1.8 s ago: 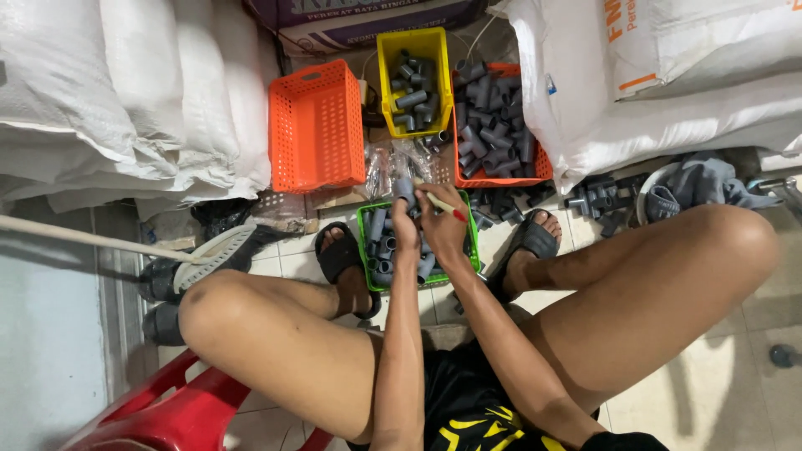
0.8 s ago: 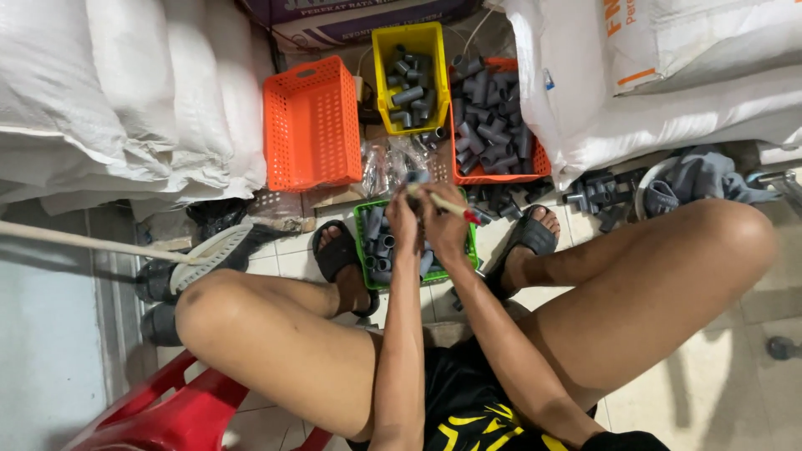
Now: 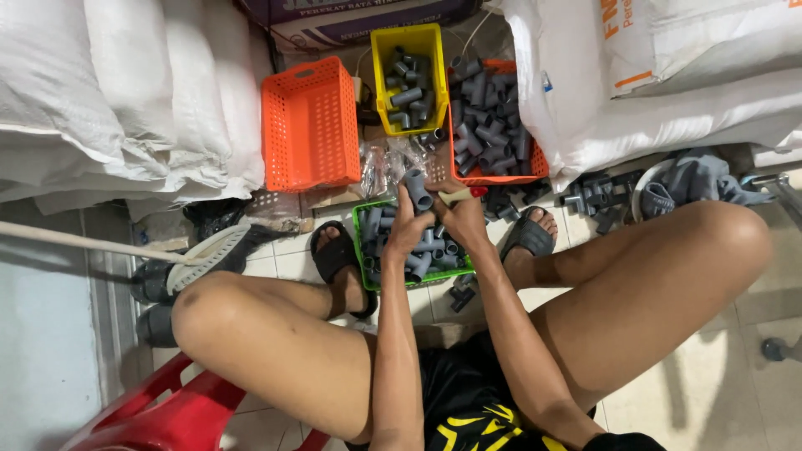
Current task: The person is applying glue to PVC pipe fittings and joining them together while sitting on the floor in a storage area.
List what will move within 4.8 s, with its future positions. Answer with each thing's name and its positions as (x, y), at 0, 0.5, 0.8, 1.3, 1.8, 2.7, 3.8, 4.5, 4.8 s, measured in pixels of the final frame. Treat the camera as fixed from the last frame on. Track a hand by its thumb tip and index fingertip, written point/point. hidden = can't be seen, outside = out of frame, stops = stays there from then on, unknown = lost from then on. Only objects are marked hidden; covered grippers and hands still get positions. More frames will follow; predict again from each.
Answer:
paintbrush with cream handle and red tip: (459, 194) (455, 197) (453, 203) (453, 199) (459, 197) (435, 201) (449, 201) (457, 195) (447, 205)
grey PVC tee fitting: (417, 190) (400, 200) (406, 205) (407, 206) (403, 208) hidden (412, 184) (406, 184) (399, 189)
left hand: (437, 210)/(404, 173) (390, 190)/(398, 183) (399, 191)/(407, 182) (397, 184)/(405, 187) (386, 198)/(394, 170) (408, 192)/(428, 187) (401, 188)/(397, 166) (397, 182)/(396, 181) (405, 189)/(411, 184)
right hand: (433, 198)/(425, 193) (422, 197)/(422, 189) (418, 197)/(421, 192) (415, 192)/(420, 187) (424, 190)/(428, 187) (418, 196)/(420, 190) (412, 199)/(418, 194) (426, 183)/(430, 178) (415, 191)/(415, 189)

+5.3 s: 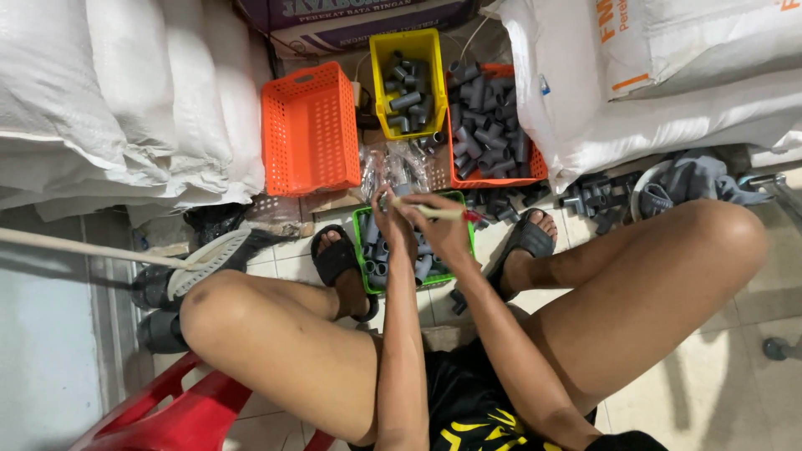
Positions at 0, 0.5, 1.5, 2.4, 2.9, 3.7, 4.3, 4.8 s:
paintbrush with cream handle and red tip: (437, 212) (455, 203) (464, 201) (459, 200) (470, 196) (453, 202) (463, 215) (471, 209)
grey PVC tee fitting: (386, 203) (392, 207) (406, 211) (397, 210) (408, 213) (400, 205) (421, 197) (414, 195)
left hand: (390, 189)/(389, 187) (378, 187)/(396, 186) (397, 188)/(416, 193) (380, 186)/(403, 195) (393, 189)/(409, 200) (381, 188)/(399, 184) (410, 190)/(417, 190) (390, 187)/(411, 180)
right hand: (400, 212)/(405, 202) (415, 206)/(419, 197) (430, 201)/(433, 197) (427, 203)/(431, 195) (431, 189)/(439, 189) (415, 212)/(421, 204) (438, 194)/(440, 194) (428, 202)/(435, 199)

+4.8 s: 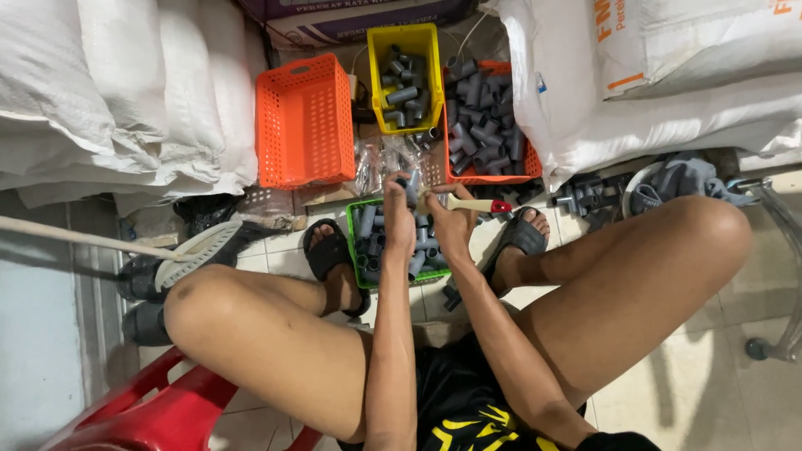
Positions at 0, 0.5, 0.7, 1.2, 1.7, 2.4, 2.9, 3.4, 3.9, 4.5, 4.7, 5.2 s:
grey PVC tee fitting: (410, 189) (412, 191) (416, 190) (409, 191) (415, 191) (427, 202) (408, 198) (400, 196) (413, 204) (417, 199) stops
left hand: (386, 180)/(407, 174) (388, 184)/(406, 180) (397, 181)/(412, 182) (392, 180)/(395, 176) (407, 183)/(411, 167) (424, 178)/(424, 182) (382, 177)/(407, 204) (375, 180)/(394, 182) (390, 187)/(411, 185) (405, 191)/(415, 183) (399, 189)/(408, 187) (405, 186)/(421, 181)
right hand: (424, 197)/(431, 193) (430, 193)/(436, 191) (431, 195)/(435, 193) (426, 198)/(429, 198) (423, 192)/(429, 187) (429, 179)/(433, 173) (419, 203)/(420, 199) (430, 191)/(433, 191) (424, 188)/(431, 178) (437, 198)/(439, 203) (422, 195)/(426, 197) (418, 193)/(421, 193)

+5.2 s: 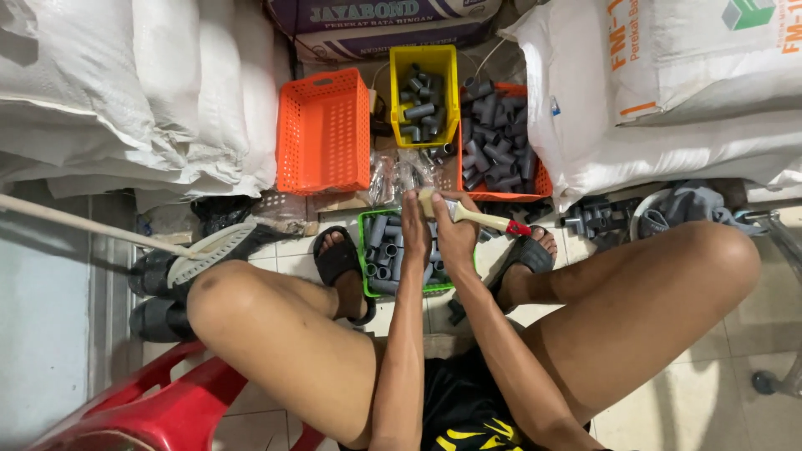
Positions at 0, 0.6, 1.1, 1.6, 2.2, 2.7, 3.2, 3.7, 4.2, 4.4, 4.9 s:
paintbrush with cream handle and red tip: (470, 215) (492, 206) (489, 203) (481, 203) (475, 202) (479, 201) (469, 202) (481, 194) (462, 203) (470, 200) (467, 198)
grey PVC tee fitting: (430, 203) (432, 201) (425, 199) (428, 209) (404, 207) (407, 208) (399, 208) (433, 222) (419, 223) (413, 223) (427, 231)
left hand: (420, 190)/(435, 186) (450, 195)/(443, 198) (431, 188)/(437, 193) (454, 196)/(448, 216) (416, 182)/(419, 200) (424, 182)/(426, 192) (401, 184)/(415, 185) (434, 197)/(420, 180) (403, 207)/(393, 196) (399, 207)/(395, 207) (411, 206)/(409, 200)
right hand: (433, 197)/(436, 197) (459, 191)/(461, 186) (451, 189)/(454, 179) (450, 198)/(451, 197) (426, 209)/(431, 192) (440, 191)/(436, 189) (423, 206)/(426, 192) (443, 191)/(445, 183) (423, 206)/(427, 201) (428, 208)/(431, 206) (426, 201)/(428, 194)

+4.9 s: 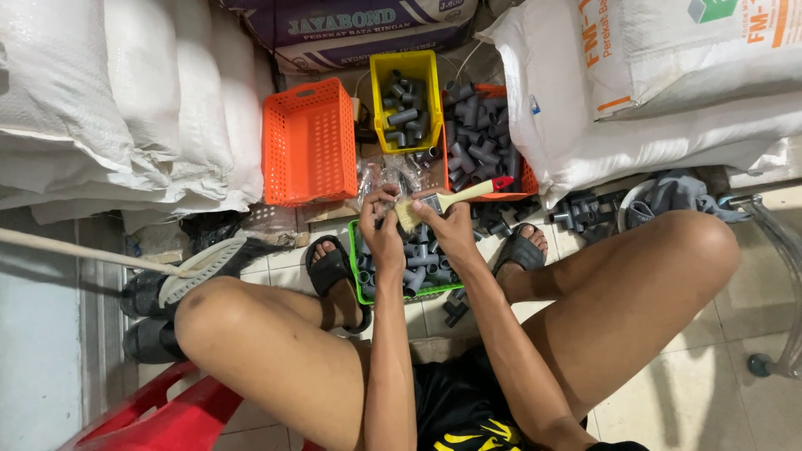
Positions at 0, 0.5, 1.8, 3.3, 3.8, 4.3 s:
paintbrush with cream handle and red tip: (451, 199) (450, 201) (435, 213) (455, 212) stops
grey PVC tee fitting: (412, 234) (405, 232) (392, 223) (406, 201) (403, 199) (398, 204)
left hand: (395, 210)/(393, 204) (394, 213)/(380, 206) (366, 215)/(357, 218) (392, 190)/(397, 192) (382, 181)/(381, 184) (411, 188)/(399, 194)
right hand: (410, 204)/(412, 198) (410, 209)/(414, 201) (399, 210)/(393, 201) (427, 194)/(424, 185) (419, 201)/(420, 190) (417, 207)/(419, 195)

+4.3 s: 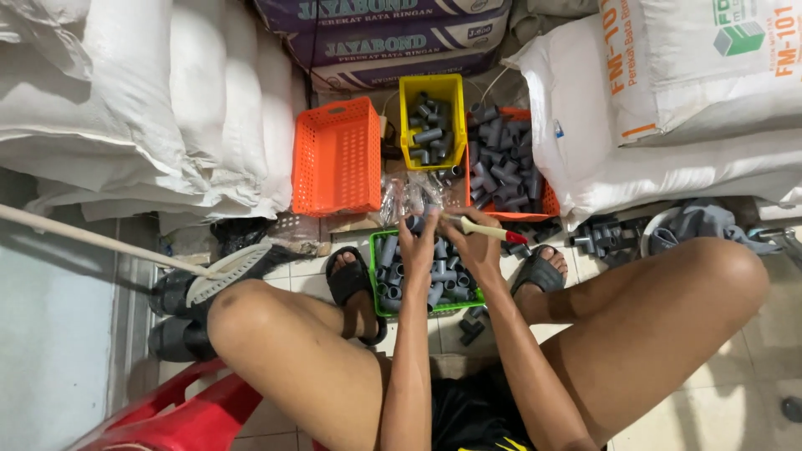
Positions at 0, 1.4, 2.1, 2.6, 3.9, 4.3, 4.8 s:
paintbrush with cream handle and red tip: (479, 228) (470, 230) (476, 229) (479, 225) (461, 226) (458, 237) (459, 236)
grey PVC tee fitting: (420, 222) (413, 229) (418, 221) (419, 217) (420, 234) (417, 233) (408, 233)
left hand: (434, 207)/(421, 212) (400, 214)/(419, 216) (423, 212)/(420, 208) (419, 211)/(422, 202) (411, 217)/(419, 222) (399, 219)/(409, 226) (398, 214)/(411, 207)
right hand: (438, 226)/(441, 214) (433, 243)/(434, 232) (441, 214)/(445, 208) (439, 216)/(441, 207) (428, 246)/(427, 233) (433, 229)/(433, 218) (423, 235)/(427, 227)

